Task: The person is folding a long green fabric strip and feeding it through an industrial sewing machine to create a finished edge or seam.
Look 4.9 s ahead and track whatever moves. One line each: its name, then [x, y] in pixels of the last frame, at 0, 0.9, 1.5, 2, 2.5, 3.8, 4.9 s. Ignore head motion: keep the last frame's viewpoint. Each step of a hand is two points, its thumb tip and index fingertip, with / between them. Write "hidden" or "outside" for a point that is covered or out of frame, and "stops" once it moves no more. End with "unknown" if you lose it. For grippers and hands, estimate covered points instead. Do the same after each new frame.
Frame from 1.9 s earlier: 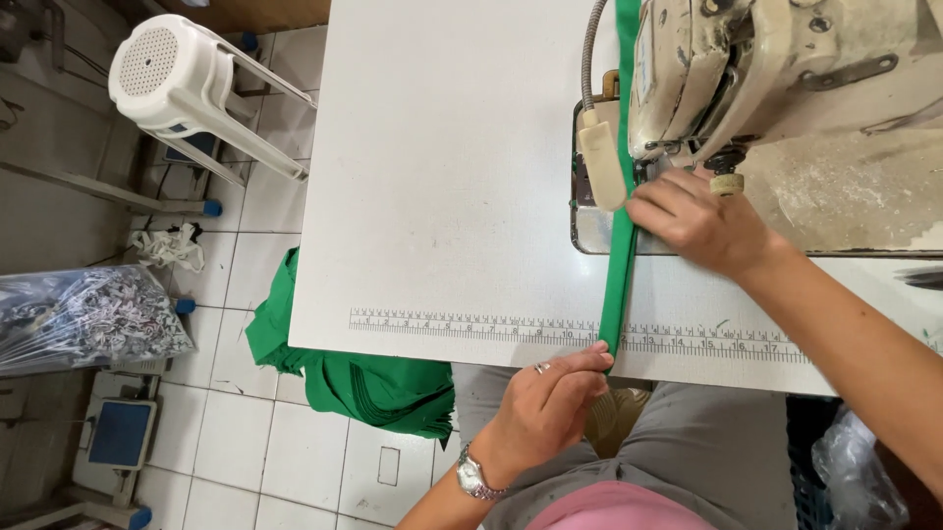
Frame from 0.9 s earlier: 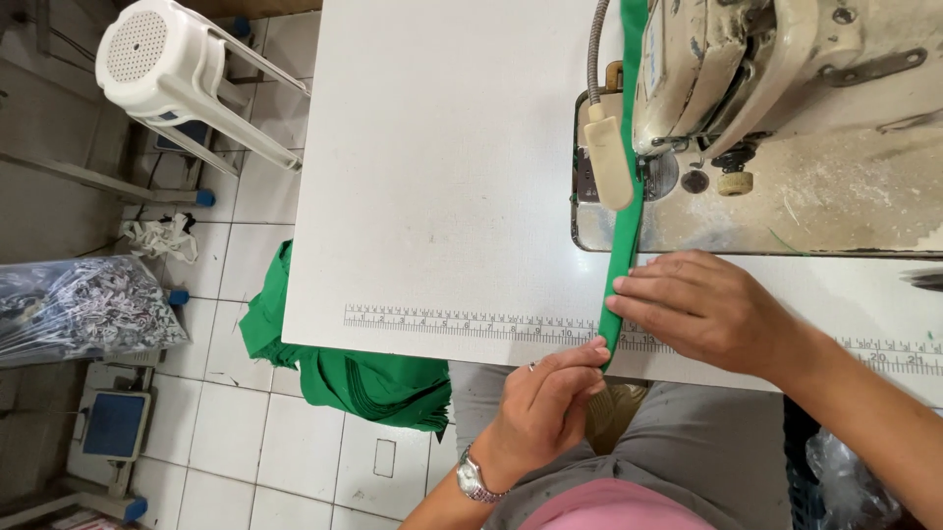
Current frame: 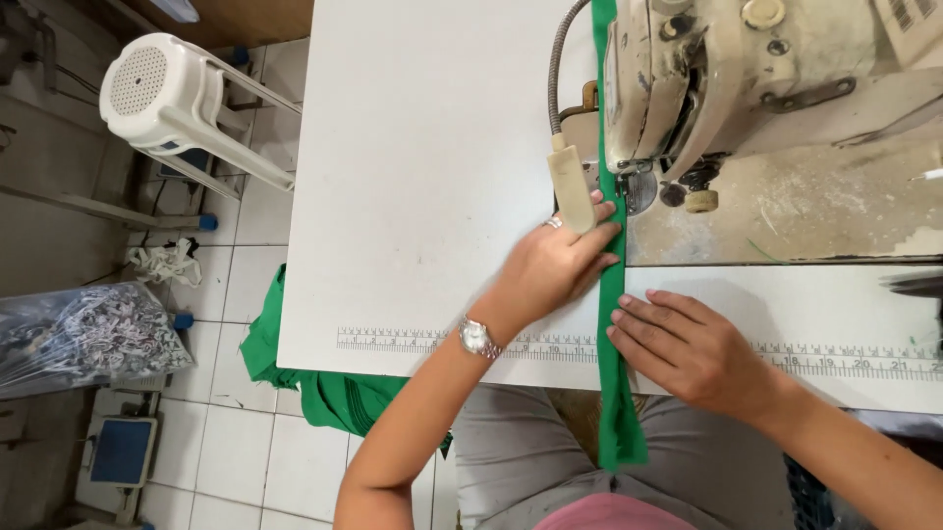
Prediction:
folded green fabric strip: [611, 199] [605, 181] [605, 171] [606, 176] [603, 158] [606, 175] [590, 111]
left hand: [617, 256]/[615, 230] [632, 247]/[628, 221] [630, 240]/[625, 228] [629, 259]/[630, 239] [620, 243]/[638, 217] [606, 310]/[596, 300] [537, 310]/[540, 305]
right hand: [619, 344]/[613, 334] [619, 345]/[614, 334] [630, 319]/[616, 312] [624, 295]/[619, 289] [627, 252]/[622, 260] [633, 310]/[633, 297] [566, 309]/[558, 296]

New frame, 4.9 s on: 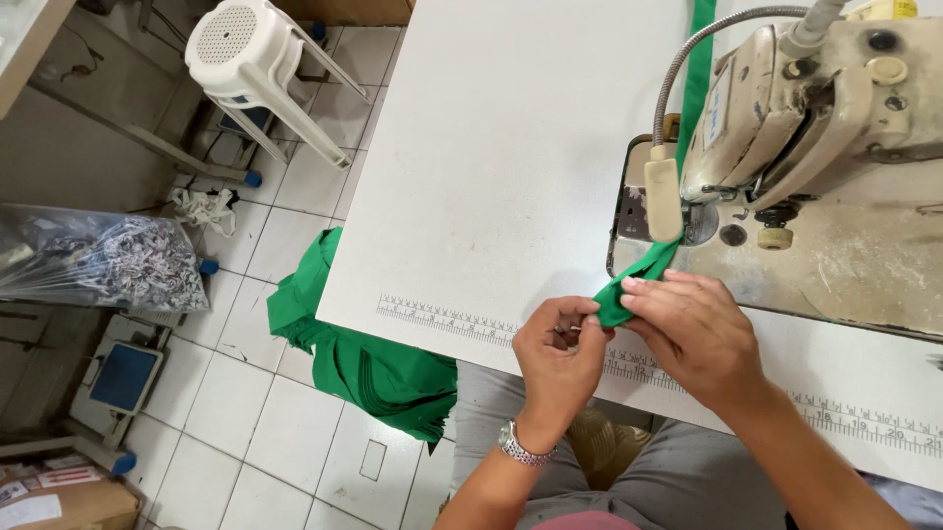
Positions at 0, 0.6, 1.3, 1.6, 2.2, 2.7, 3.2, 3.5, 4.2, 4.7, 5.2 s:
folded green fabric strip: [688, 132] [684, 125] [685, 126] [684, 128] [688, 126] [685, 204] [685, 213] stops
left hand: [591, 310]/[594, 307] [574, 302]/[578, 293] [600, 313]/[604, 292] [610, 311]/[609, 277] [641, 325]/[621, 271] [657, 348]/[653, 347] [658, 291]/[669, 310] [654, 286]/[652, 307] [665, 300]/[663, 314] [679, 298]/[689, 311] [677, 316]/[684, 286]
right hand: [622, 314]/[619, 299] [610, 317]/[604, 311] [630, 315]/[624, 314] [639, 304]/[638, 310] [654, 306]/[650, 305] [668, 371]/[666, 369] stops

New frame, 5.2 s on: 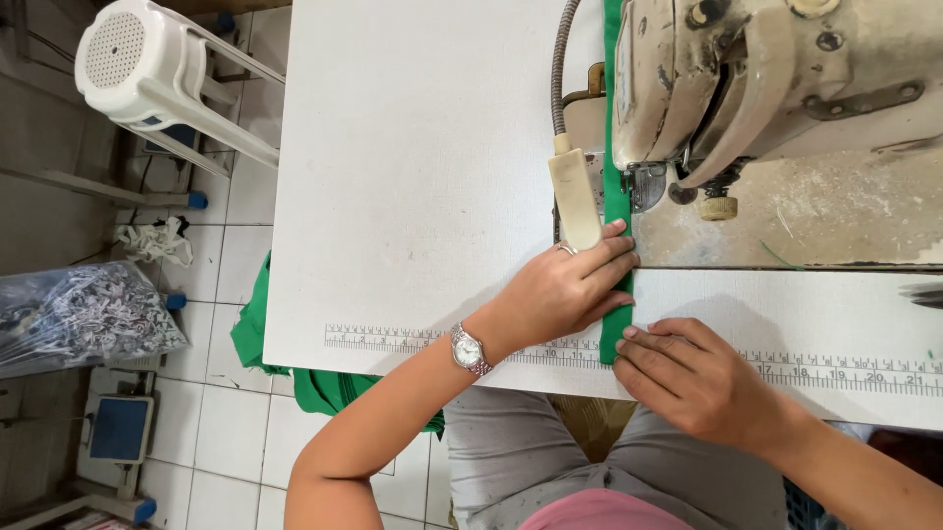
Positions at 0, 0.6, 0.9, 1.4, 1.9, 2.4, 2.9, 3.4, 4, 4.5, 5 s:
folded green fabric strip: [614, 183] [609, 150] [606, 126] [609, 111] [606, 120] [606, 97] [605, 98] [608, 78] [608, 67] [611, 63] [610, 58]
left hand: [629, 296]/[632, 262] [629, 287]/[636, 255] [623, 264]/[629, 244] [619, 247]/[628, 236] [623, 245]/[626, 237] [629, 232]/[635, 204] [629, 238]/[624, 225] [630, 215]/[613, 199] [627, 220]/[626, 218] [623, 206]/[635, 205] [623, 229]/[627, 208]
right hand: [622, 361]/[619, 364] [622, 355]/[615, 353] [622, 337]/[613, 335] [622, 316]/[615, 317] [630, 314]/[616, 314] [626, 289]/[615, 290] [627, 287]/[617, 288] [630, 249]/[623, 254] [630, 239]/[629, 248] [633, 226]/[625, 234] [635, 214]/[633, 209]

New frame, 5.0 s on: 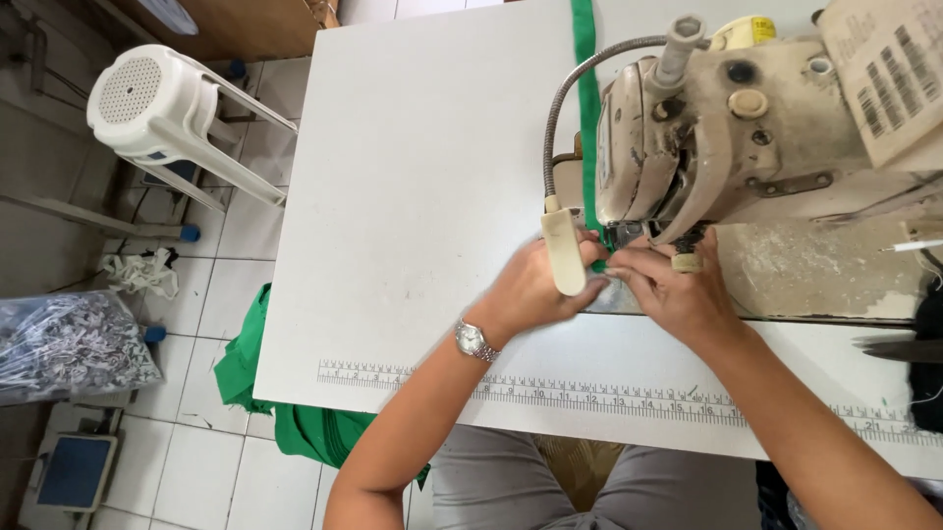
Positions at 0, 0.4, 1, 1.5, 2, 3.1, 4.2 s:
folded green fabric strip: [589, 132] [587, 140] [586, 133] [586, 135] [586, 125] [580, 124] [575, 120]
left hand: [602, 279]/[605, 261] [599, 264]/[593, 266] [602, 276]/[596, 279] [590, 292]/[599, 282] [576, 274]/[598, 263] [565, 249]/[580, 238] [541, 227]/[533, 234]
right hand: [612, 266]/[611, 262] [620, 265]/[627, 264] [615, 271]/[614, 274] [621, 287]/[616, 279] [635, 279]/[623, 271] [665, 266]/[642, 248] [658, 265]/[684, 287]

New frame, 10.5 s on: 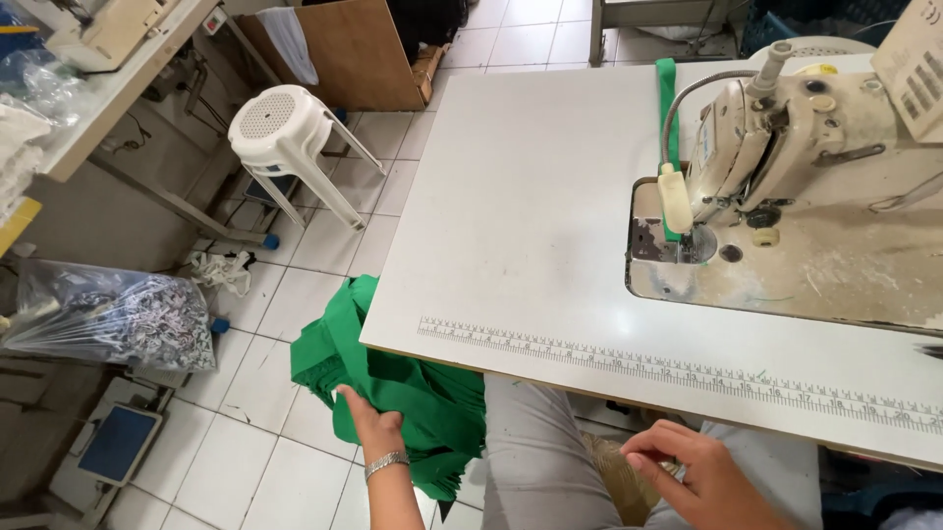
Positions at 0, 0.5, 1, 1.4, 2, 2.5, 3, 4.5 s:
wide green fabric strip: [354, 390] [449, 362] [484, 395] [527, 416] [590, 456] [693, 435] [757, 383] [708, 388]
left hand: [342, 381]/[369, 380] [530, 409]/[520, 412] [388, 370]/[395, 355] [364, 410]/[360, 389] [479, 394]/[502, 378] [553, 353]/[640, 373] [658, 334]/[648, 317] [649, 382]/[635, 371]
right hand: [632, 459]/[621, 460] [557, 460]/[564, 375] [636, 465]/[641, 473] [760, 471]/[760, 483] [605, 486]/[603, 407] [798, 476]/[788, 467] [838, 405]/[853, 370] [716, 422]/[703, 419]

